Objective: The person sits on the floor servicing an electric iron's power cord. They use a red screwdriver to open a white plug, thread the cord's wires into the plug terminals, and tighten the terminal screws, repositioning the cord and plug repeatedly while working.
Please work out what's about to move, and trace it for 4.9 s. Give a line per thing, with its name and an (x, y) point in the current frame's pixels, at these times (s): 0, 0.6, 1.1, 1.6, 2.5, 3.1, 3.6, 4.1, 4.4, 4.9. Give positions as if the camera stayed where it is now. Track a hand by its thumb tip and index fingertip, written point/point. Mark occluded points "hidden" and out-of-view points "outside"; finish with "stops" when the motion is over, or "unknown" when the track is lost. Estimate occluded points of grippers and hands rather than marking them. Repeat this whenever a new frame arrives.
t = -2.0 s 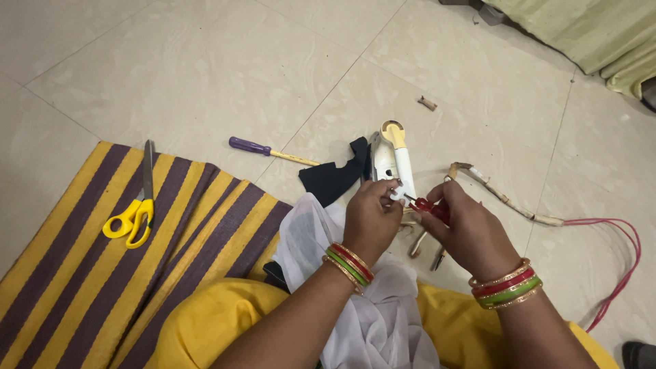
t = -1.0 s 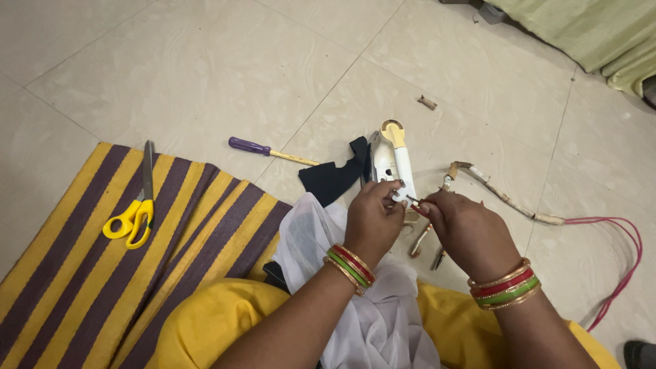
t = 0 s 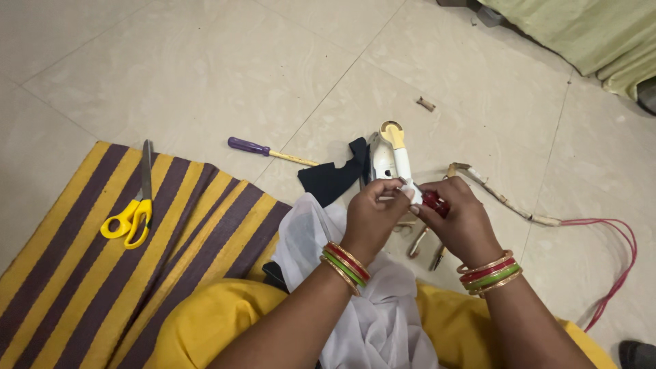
red-handled screwdriver: (434, 202) (437, 201) (434, 204) (438, 201) (444, 201) (446, 200) (450, 190) (462, 186) (459, 188) (451, 187)
left hand: (408, 194)/(405, 187) (400, 191)/(404, 185) (403, 190)/(408, 188) (405, 188)/(413, 183) (398, 187)/(402, 183) (412, 203)/(419, 173) (403, 199)/(406, 171) stops
right hand: (414, 210)/(421, 189) (414, 205)/(422, 183) (412, 216)/(415, 187) (414, 214)/(422, 184) (420, 211)/(427, 183) (422, 208)/(428, 181) (447, 202)/(448, 182) (460, 197)/(477, 171) (455, 196)/(472, 173) (459, 188)/(463, 177)

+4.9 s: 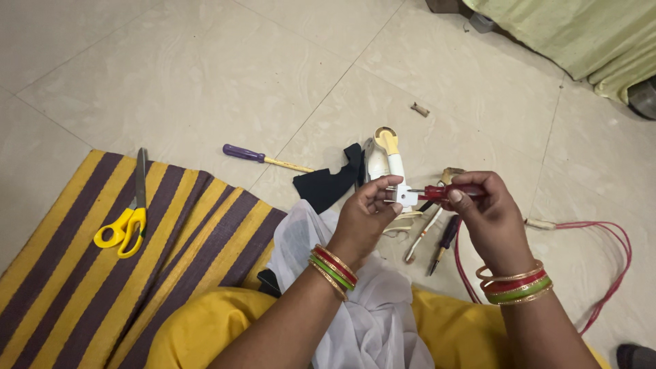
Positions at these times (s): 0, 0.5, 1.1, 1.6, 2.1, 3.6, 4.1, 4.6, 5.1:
red-handled screwdriver: (446, 192) (443, 195) (438, 198) (433, 197) (451, 194) (455, 193) (446, 197) (442, 200) (432, 208)
right hand: (454, 193)/(457, 182) (455, 191)/(452, 188) (438, 205)/(448, 191) (439, 212)/(441, 197) (464, 200)/(463, 186) (460, 203)/(472, 178) (450, 210)/(466, 181) (445, 213)/(451, 190) (423, 215)/(442, 204)

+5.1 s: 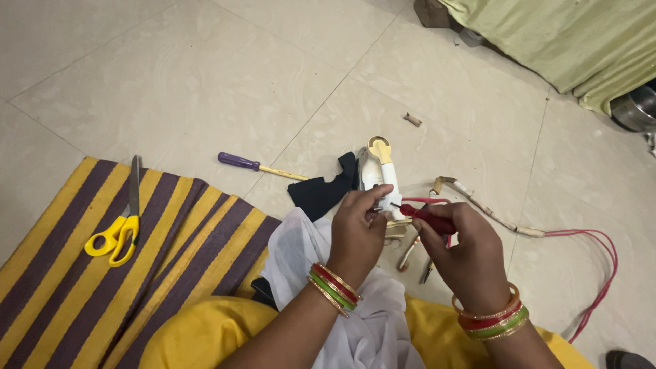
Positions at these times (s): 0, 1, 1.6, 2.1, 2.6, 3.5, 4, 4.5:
right hand: (416, 223)/(435, 213) (415, 225)/(415, 227) (411, 226)/(420, 222) (399, 232)/(415, 212) (414, 222)/(413, 224) (418, 215)/(406, 224) (428, 215)/(424, 208) (417, 224)/(418, 206)

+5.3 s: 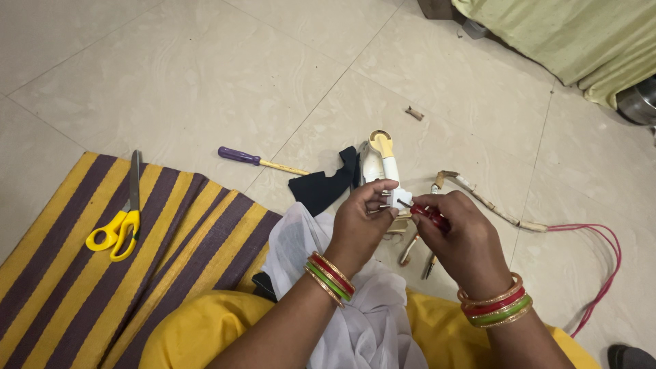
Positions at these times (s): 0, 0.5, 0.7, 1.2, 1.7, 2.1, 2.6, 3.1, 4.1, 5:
left hand: (397, 212)/(396, 186) (397, 212)/(396, 186) (397, 212)/(397, 186) (396, 215)/(401, 189) (401, 216)/(402, 189) (400, 219)/(402, 192) (402, 220)/(405, 192) (394, 223)/(400, 195) (398, 214)/(399, 187) (390, 197)/(390, 209)
right hand: (416, 219)/(418, 200) (418, 218)/(416, 200) (416, 220)/(417, 203) (410, 228)/(416, 208) (413, 217)/(417, 205) (419, 224)/(428, 214) (414, 228)/(429, 209) (416, 220)/(423, 213) (410, 223)/(417, 197) (421, 208)/(414, 199)

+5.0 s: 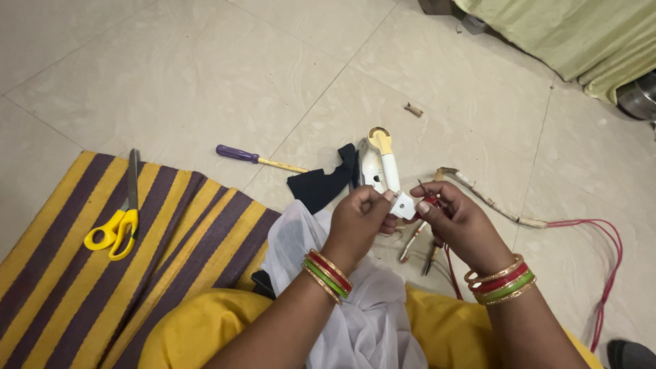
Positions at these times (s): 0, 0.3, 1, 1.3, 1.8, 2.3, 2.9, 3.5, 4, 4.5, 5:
white two-pin plug with red cord: (403, 206) (404, 207) (405, 207) (404, 207) (407, 200) (385, 186) (392, 190) stops
red-handled screwdriver: (430, 200) (429, 203) (428, 204) (424, 207) (433, 210) (419, 205) (429, 206) (425, 209) (422, 210) (420, 210) (414, 207)
left hand: (390, 194)/(389, 207) (390, 195)/(391, 207) (399, 202)/(398, 197) (398, 213)/(391, 200) (404, 210)/(398, 185) (370, 182)/(387, 168) (377, 183)/(389, 181) (376, 188)/(384, 188) (378, 188)/(377, 190) stops
right hand: (420, 205)/(414, 195) (417, 209)/(413, 198) (415, 212)/(414, 198) (409, 218)/(414, 201) (412, 213)/(425, 198) (411, 215)/(408, 191) (418, 214)/(422, 194) (416, 216)/(419, 198) (417, 217)/(416, 199) (414, 217)/(412, 201) (409, 211)/(419, 203)

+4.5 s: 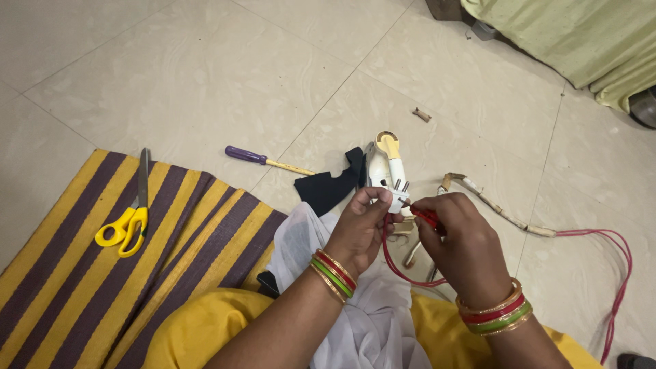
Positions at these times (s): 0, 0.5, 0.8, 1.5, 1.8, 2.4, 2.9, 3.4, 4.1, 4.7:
right hand: (420, 222)/(419, 206) (416, 216)/(426, 208) (419, 229)/(421, 211) (426, 225)/(436, 211) (421, 218)/(429, 209) (419, 216)/(428, 208) (424, 225)/(432, 205) (420, 212)/(435, 197) (425, 210)/(437, 189) (421, 216)/(437, 199)

